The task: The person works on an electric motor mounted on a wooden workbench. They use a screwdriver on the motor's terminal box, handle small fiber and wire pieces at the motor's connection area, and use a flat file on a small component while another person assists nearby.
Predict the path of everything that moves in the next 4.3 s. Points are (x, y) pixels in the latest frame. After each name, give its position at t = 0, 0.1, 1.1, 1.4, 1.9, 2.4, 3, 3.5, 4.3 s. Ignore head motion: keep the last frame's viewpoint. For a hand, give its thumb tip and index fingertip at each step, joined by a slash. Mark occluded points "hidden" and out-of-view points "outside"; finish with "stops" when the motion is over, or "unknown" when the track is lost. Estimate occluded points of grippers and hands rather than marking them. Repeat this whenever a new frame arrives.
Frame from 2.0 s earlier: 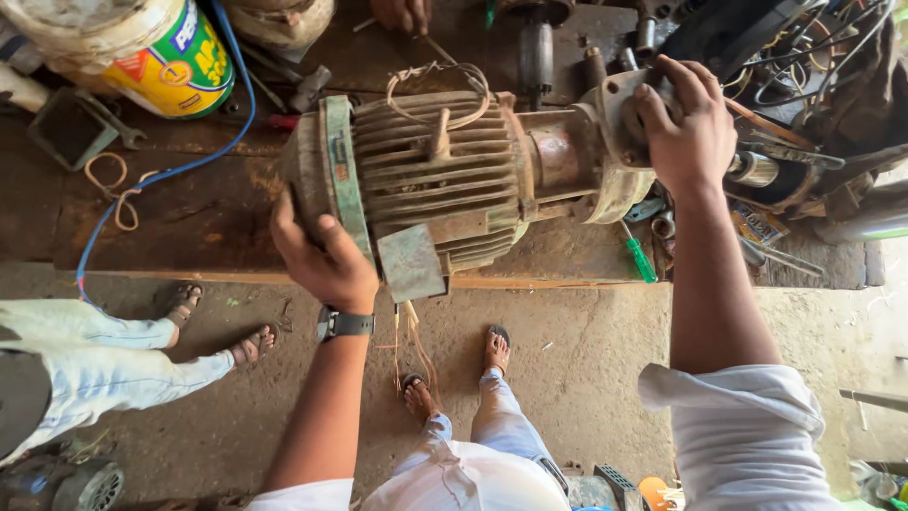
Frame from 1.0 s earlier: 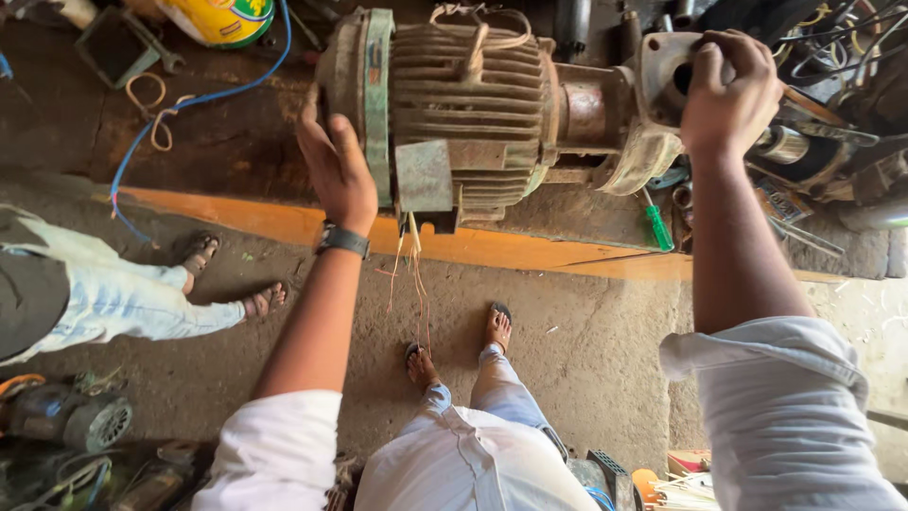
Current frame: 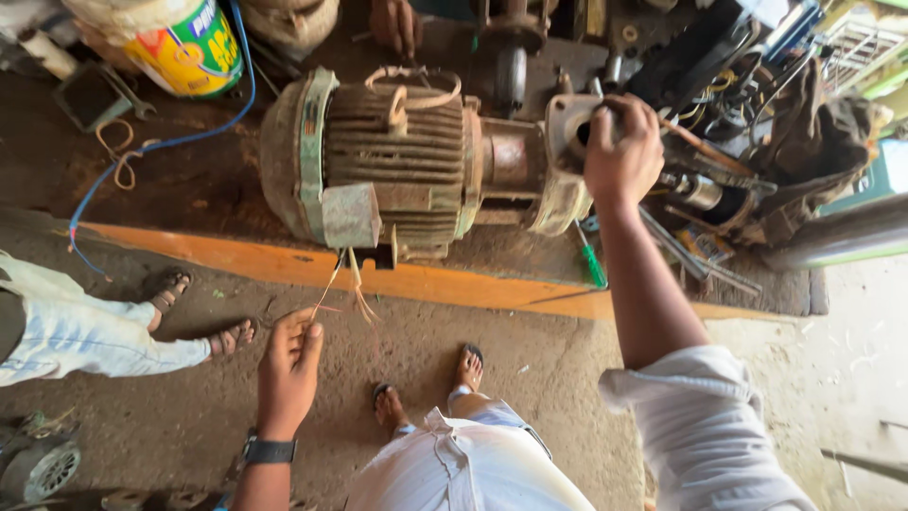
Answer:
rusty electric pump motor: (423, 163) (422, 165) (418, 161) (423, 157) (435, 157) (451, 164) (462, 158) (460, 147) (427, 161)
left hand: (315, 331)/(310, 315) (312, 322)/(300, 305) (352, 297)/(348, 294) (351, 292)/(343, 300) (346, 301)/(335, 306) (313, 315)/(306, 314) (315, 316)/(308, 321) (295, 344)/(291, 343) (180, 354)/(159, 344)
right hand: (604, 112)/(610, 102) (600, 113)/(607, 104) (570, 110)/(582, 92) (583, 113)/(587, 97) (604, 116)/(599, 101) (626, 124)/(616, 107) (624, 111)/(620, 106) (615, 120)/(623, 93) (575, 202)/(578, 188)

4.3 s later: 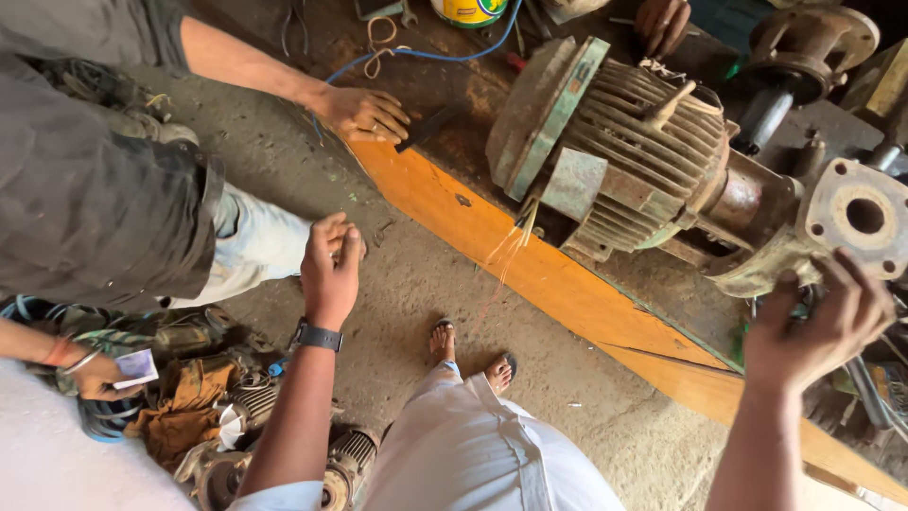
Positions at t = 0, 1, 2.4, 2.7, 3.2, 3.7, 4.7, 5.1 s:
flat metal file blade: (430, 128) hidden (690, 389) (657, 359) (624, 359) (563, 312) (515, 301) (497, 297)
left hand: (355, 233)/(343, 217) (401, 138)/(399, 148) (520, 258)/(512, 260) (481, 243)/(480, 252) (515, 255)/(509, 243) (488, 265)/(482, 271) (463, 278)/(456, 269) (470, 282)/(463, 277)
right hand: (804, 281)/(816, 268) (705, 435)/(707, 424) (673, 400)/(667, 385) (639, 375)/(638, 361) (610, 374)/(611, 363) (561, 337)/(569, 323) (503, 289)/(514, 293) (496, 307)/(503, 305)

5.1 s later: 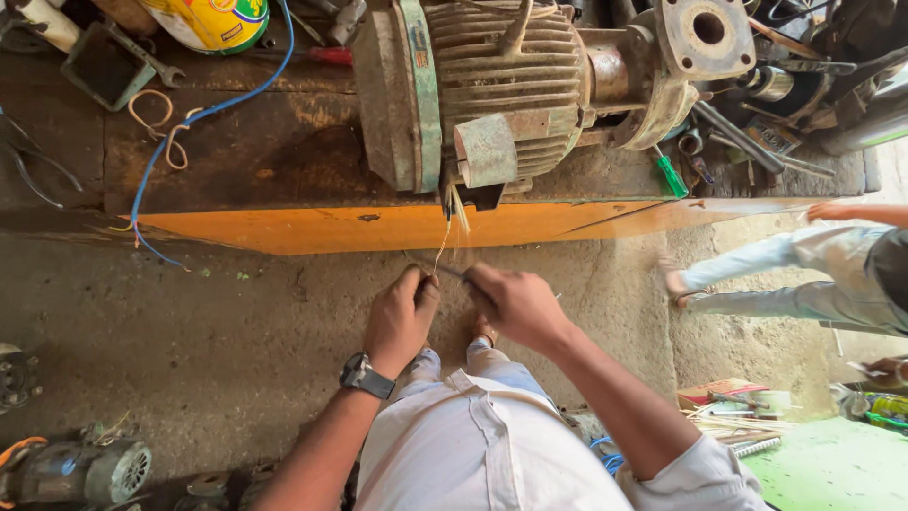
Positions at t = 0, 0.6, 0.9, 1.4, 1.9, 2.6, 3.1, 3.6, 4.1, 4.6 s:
flat metal file blade: (458, 275) (438, 265) (443, 258) (433, 261) (487, 236) (461, 243) (487, 243) (522, 248) (490, 233) (437, 248)
left hand: (436, 286)/(426, 286) (413, 282)/(418, 272) (411, 281)/(412, 277) (411, 290)/(416, 276) (435, 276)/(437, 270) (404, 282)/(415, 269) (402, 262)/(395, 251) (454, 256)/(443, 247) (443, 257)/(435, 260) (428, 260)/(427, 262)
right hand: (475, 291)/(478, 285) (468, 279)/(471, 273) (463, 275)/(471, 269) (460, 272)/(466, 266) (494, 257)/(506, 260) (456, 267)/(465, 259) (494, 267)/(497, 263) (529, 268)/(527, 260) (494, 251)/(494, 249) (456, 263)/(459, 252)

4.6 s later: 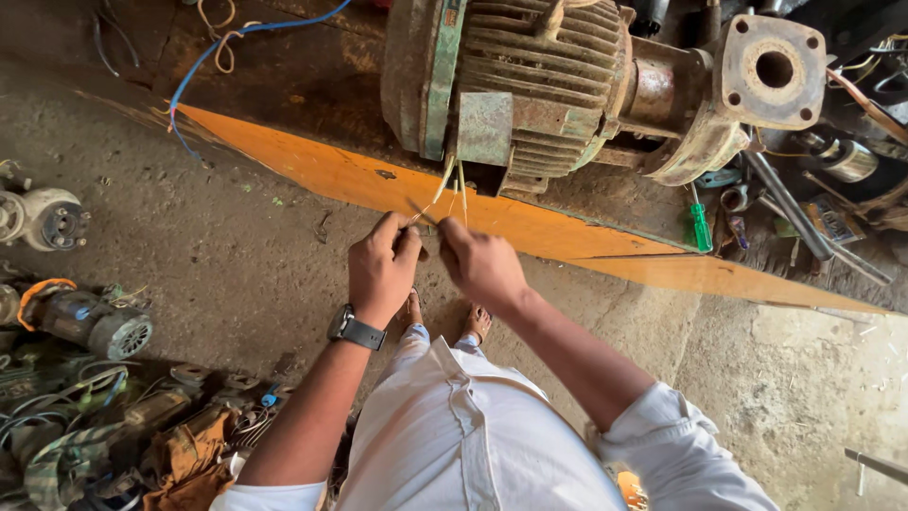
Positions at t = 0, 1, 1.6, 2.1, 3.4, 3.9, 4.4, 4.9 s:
flat metal file blade: (430, 220) (511, 250) (468, 252) (475, 215) (472, 263) (473, 222) (476, 211) (570, 301)
bunch of sleeved copper lead wires: (448, 190) (452, 188) (454, 206) (465, 201) (471, 224) (457, 225) (443, 226) (440, 209)
left hand: (414, 227)/(413, 229) (427, 208)/(430, 197) (464, 209)/(471, 191) (467, 203)/(473, 188) (460, 215)/(476, 204) (456, 206)/(472, 195) (452, 203)/(463, 189) (438, 190)/(439, 178)
right hand: (444, 241)/(451, 231) (511, 267)/(512, 242) (469, 276)/(489, 241) (476, 236)/(487, 213) (474, 288)/(479, 266) (459, 238)/(477, 214) (453, 232)/(477, 201) (551, 307)/(575, 285)

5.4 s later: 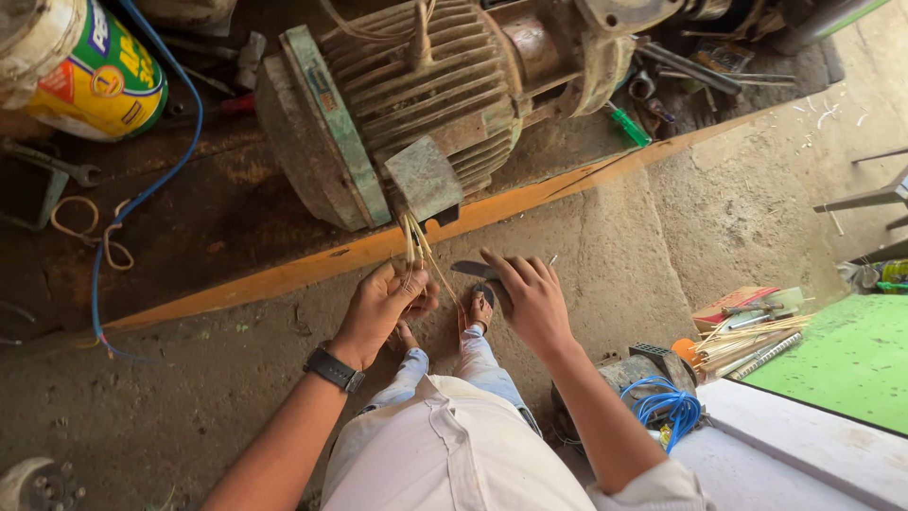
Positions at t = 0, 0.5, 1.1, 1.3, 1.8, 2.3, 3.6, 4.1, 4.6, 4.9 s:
flat metal file blade: (482, 271) (456, 271) (584, 271) (545, 210) (521, 162) (529, 153) stops
bunch of sleeved copper lead wires: (418, 250) (420, 242) (418, 253) (404, 255) (375, 258) (366, 249) (410, 225) (421, 232) (434, 232) (440, 230)
left hand: (420, 274)/(421, 273) (394, 283)/(395, 292) (361, 282)/(363, 290) (372, 284)/(373, 281) (342, 303)/(332, 302) (362, 277)/(352, 267) (421, 276)/(418, 251) (423, 229)/(429, 237) (435, 233)/(438, 235) (442, 234)/(447, 236)
right hand: (489, 284)/(488, 250) (459, 272)/(447, 248) (580, 289)/(587, 261) (546, 223)/(548, 203) (514, 185)/(521, 150) (548, 223)/(540, 205) (451, 225)/(453, 220) (438, 248)/(440, 255) (464, 246)/(466, 240) (466, 249)/(463, 235)

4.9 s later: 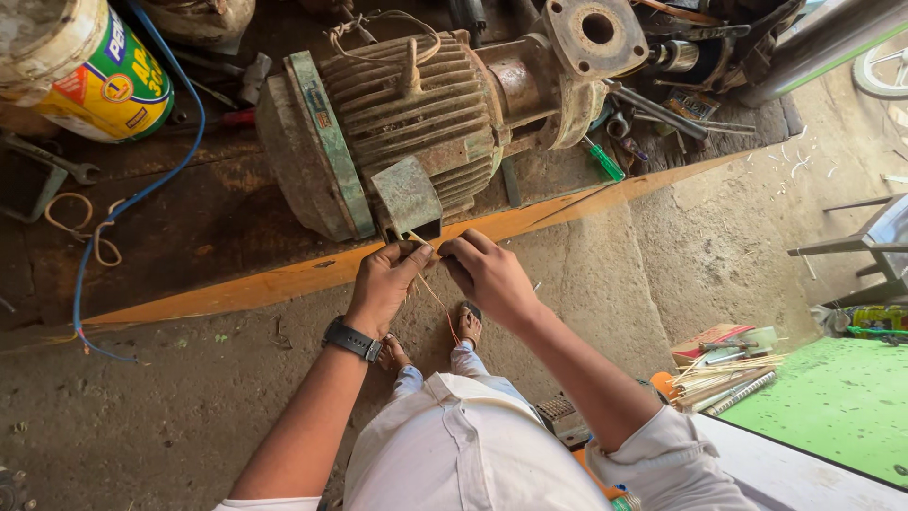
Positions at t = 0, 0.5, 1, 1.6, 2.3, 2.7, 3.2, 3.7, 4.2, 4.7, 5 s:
bunch of sleeved copper lead wires: (424, 247) (437, 247) (438, 244) (432, 250) (435, 256) (437, 254) (435, 244) (421, 260) (408, 250) stops
left hand: (426, 250)/(431, 253) (432, 240)/(438, 245) (431, 241)/(437, 247) (429, 238)/(433, 247) (433, 234)/(439, 244) (433, 237)/(439, 248) (430, 240)/(431, 248) (415, 243)/(411, 258) (404, 231)/(410, 250) (400, 241)/(399, 262) (403, 229)/(402, 247)
right hand: (446, 265)/(445, 251) (455, 248)/(448, 244) (453, 238)/(445, 244) (456, 252)/(451, 240) (454, 263)/(450, 241) (454, 260)/(453, 244) (446, 256)/(448, 241) (452, 272)/(443, 246) (446, 273)/(431, 265) (446, 275)/(433, 263) (447, 268)/(437, 255)

